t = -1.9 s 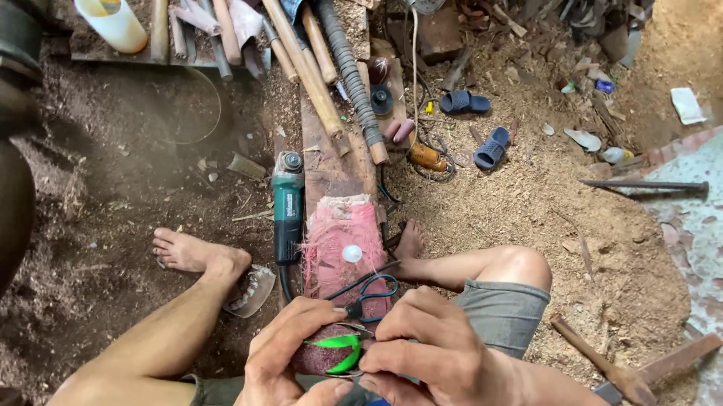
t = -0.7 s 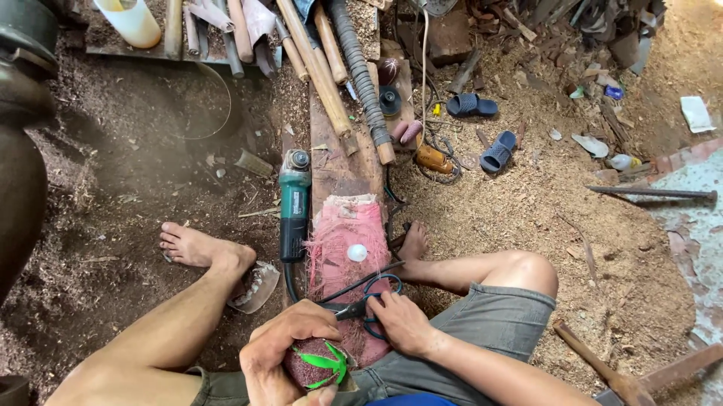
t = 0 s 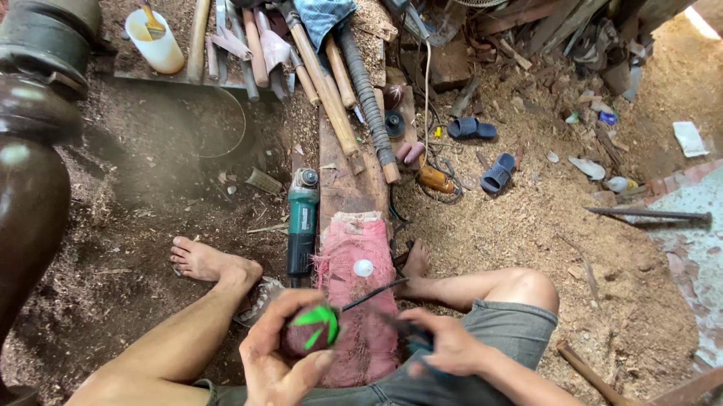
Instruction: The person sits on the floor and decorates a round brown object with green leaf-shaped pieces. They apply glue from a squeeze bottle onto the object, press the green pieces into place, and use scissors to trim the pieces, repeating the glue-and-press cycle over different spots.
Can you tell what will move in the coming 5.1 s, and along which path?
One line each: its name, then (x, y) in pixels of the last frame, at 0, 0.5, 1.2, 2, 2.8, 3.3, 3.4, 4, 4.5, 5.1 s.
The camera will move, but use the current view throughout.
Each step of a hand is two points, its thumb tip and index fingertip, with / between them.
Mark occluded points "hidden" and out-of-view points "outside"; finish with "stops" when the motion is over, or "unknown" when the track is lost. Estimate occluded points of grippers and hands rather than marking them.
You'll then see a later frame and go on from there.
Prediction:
round brown object with green leaf pattern: (310, 330) (316, 313) (340, 319) (329, 307) (336, 316) (334, 314) (333, 315) (329, 361) (330, 374) (319, 372)
scissors with teal handles: (409, 330) (456, 335) (374, 292) (413, 291) (394, 301) (394, 312) (405, 306) (362, 316) (358, 320) (351, 327)
left hand: (328, 358)/(315, 298) (330, 341)/(324, 273) (355, 330)/(341, 280) (347, 327)/(335, 273) (346, 334)/(338, 281) (354, 338)/(343, 284) (349, 341)/(342, 286) (343, 391)/(334, 325) (352, 383)/(337, 337) (338, 385)/(328, 339)
right hand: (413, 371)/(401, 315) (455, 402)/(435, 310) (390, 316)/(374, 272) (409, 355)/(411, 265) (402, 331)/(391, 273) (400, 351)/(399, 290) (404, 350)/(405, 288) (364, 344)/(353, 318) (369, 342)/(349, 313) (387, 285)/(385, 266)

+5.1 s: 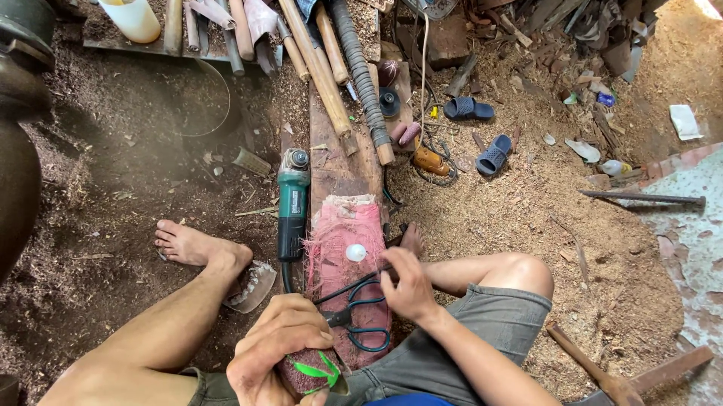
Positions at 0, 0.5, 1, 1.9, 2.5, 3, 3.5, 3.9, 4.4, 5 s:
round brown object with green leaf pattern: (312, 371) (309, 367) (309, 339) (301, 355) (305, 353) (302, 354) (281, 349) (282, 351) (323, 350) (333, 354)
small white glue squeeze bottle: (355, 253) (352, 250) (374, 247) (421, 355) (424, 359) (423, 355) (371, 239) (351, 240) stops
left hand: (332, 384)/(322, 336) (328, 380)/(320, 328) (304, 345)/(300, 320) (314, 355)/(320, 361) (320, 353)/(326, 360) (320, 353)/(320, 357) (284, 335)/(258, 327) (311, 332)/(267, 320) (359, 356)/(317, 310) (372, 352)/(325, 314)
right hand: (383, 275)/(382, 255) (357, 264)/(355, 232) (372, 261)/(373, 236) (440, 395)/(442, 327) (430, 396)/(435, 330) (421, 390)/(428, 326) (366, 255)/(368, 227) (352, 253)/(360, 224) (372, 379)/(306, 296) (369, 379)/(315, 310)

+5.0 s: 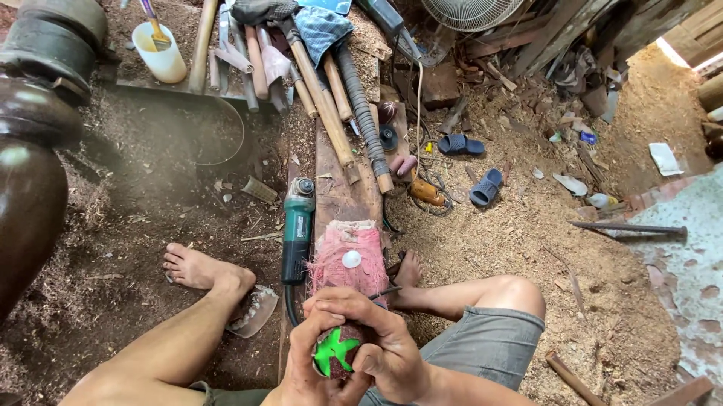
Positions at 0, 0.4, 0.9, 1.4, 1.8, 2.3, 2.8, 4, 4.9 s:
round brown object with green leaf pattern: (337, 351) (348, 369) (346, 373) (330, 349) (323, 353) (318, 375) (335, 375) (346, 362) (319, 370)
left hand: (371, 356)/(328, 318) (372, 367)/(346, 339) (369, 376)/(345, 341) (355, 365)/(329, 317) (353, 378)/(339, 322) (336, 405)/(344, 356) outside/(346, 359) (366, 401)/(362, 329) (331, 396)/(335, 349)
right hand: (370, 362)/(321, 309) (365, 384)/(326, 329) (366, 391)/(322, 332) (345, 357)/(312, 308) (338, 360)/(323, 286) (382, 373)/(349, 312) outside/(331, 317) (378, 376)/(390, 365) (373, 335)/(374, 312)

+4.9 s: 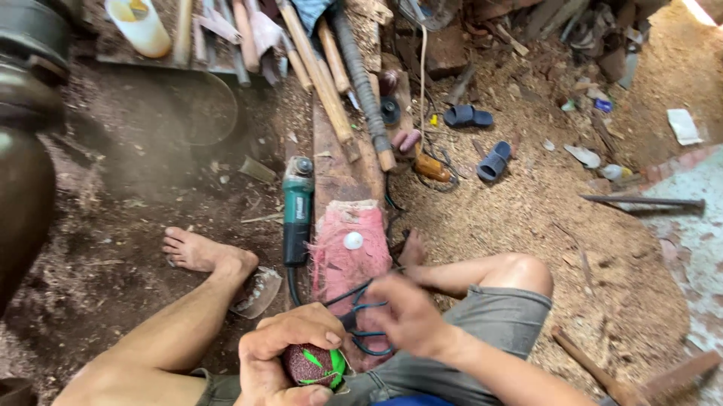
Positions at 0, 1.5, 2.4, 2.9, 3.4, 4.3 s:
round brown object with green leaf pattern: (314, 365) (334, 347) (340, 358) (336, 347) (322, 370) (326, 351)
scissors with teal handles: (352, 321) (431, 339) (419, 350) (471, 304) (373, 306) (421, 284)
left hand: (327, 393)/(332, 342) (359, 373)/(355, 318) (362, 374)/(372, 326) (356, 377)/(357, 322) (347, 400)/(339, 341) (349, 399)/(339, 321)
right hand: (374, 319)/(374, 297) (446, 405)/(428, 299) outside/(416, 319) (473, 347)/(474, 276) (378, 334)/(374, 292) (415, 280)/(403, 276)

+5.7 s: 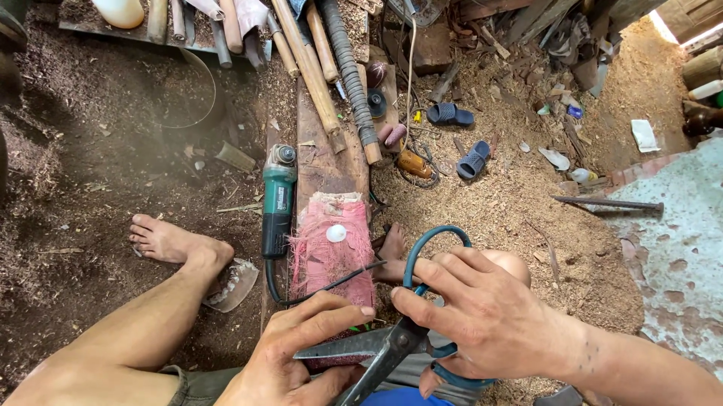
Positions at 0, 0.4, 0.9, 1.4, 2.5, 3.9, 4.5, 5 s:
round brown object with green leaf pattern: (333, 350) (336, 349) (335, 351) (342, 358) (309, 358) (277, 337) (282, 339) (288, 336)
scissors with teal handles: (407, 335) (410, 339) (409, 345) (420, 347) (352, 314) stops
small white glue squeeze bottle: (336, 233) (336, 233) (336, 233) (336, 233) (336, 233) (425, 348) (417, 344) (409, 354)
left hand: (346, 379)/(364, 315) (347, 370)/(366, 317) (344, 370)/(365, 318) (359, 376)/(372, 323) (320, 350)/(334, 336) (285, 327)/(293, 333) (282, 329)/(295, 328) (279, 335)/(290, 322)
right hand: (419, 396)/(394, 294) (426, 398)/(398, 298) (430, 400)/(408, 313) (431, 403)/(422, 319) (358, 263)/(356, 246) (414, 385)/(424, 315) (404, 380)/(418, 313) (398, 386)/(407, 318)

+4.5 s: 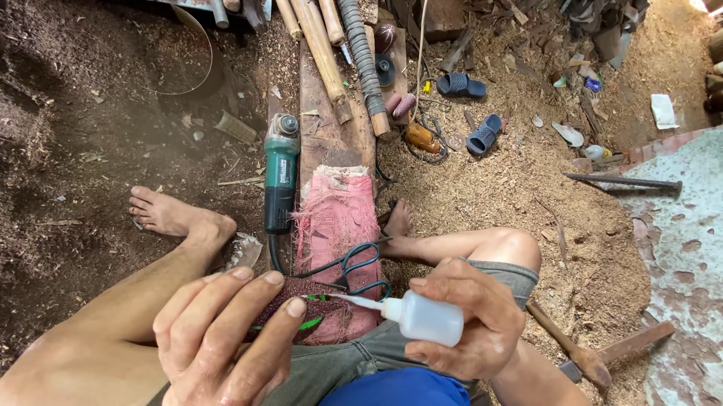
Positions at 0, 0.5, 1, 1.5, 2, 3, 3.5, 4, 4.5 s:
round brown object with green leaf pattern: (285, 309) (291, 306) (290, 304) (285, 303) (281, 297) (279, 289) (330, 294) (330, 317) (333, 338)
small white glue squeeze bottle: (426, 317) (415, 327) (410, 322) (408, 320) (411, 316) (343, 222) stops
left hand: (285, 300)/(297, 298) (282, 306)/(293, 292) (294, 301)/(294, 288) (293, 301)/(291, 285) (290, 292)/(283, 278) (278, 340)/(277, 243) (313, 348)/(324, 243) (319, 355)/(335, 271) (335, 361)/(343, 290)
right hand: (409, 354)/(425, 287) (402, 360)/(414, 292) (397, 353)/(412, 291) (394, 351)/(407, 289) (403, 345)/(411, 286) (364, 246)/(372, 206) (336, 351)/(335, 245) (323, 352)/(344, 276) (338, 341)/(355, 302)

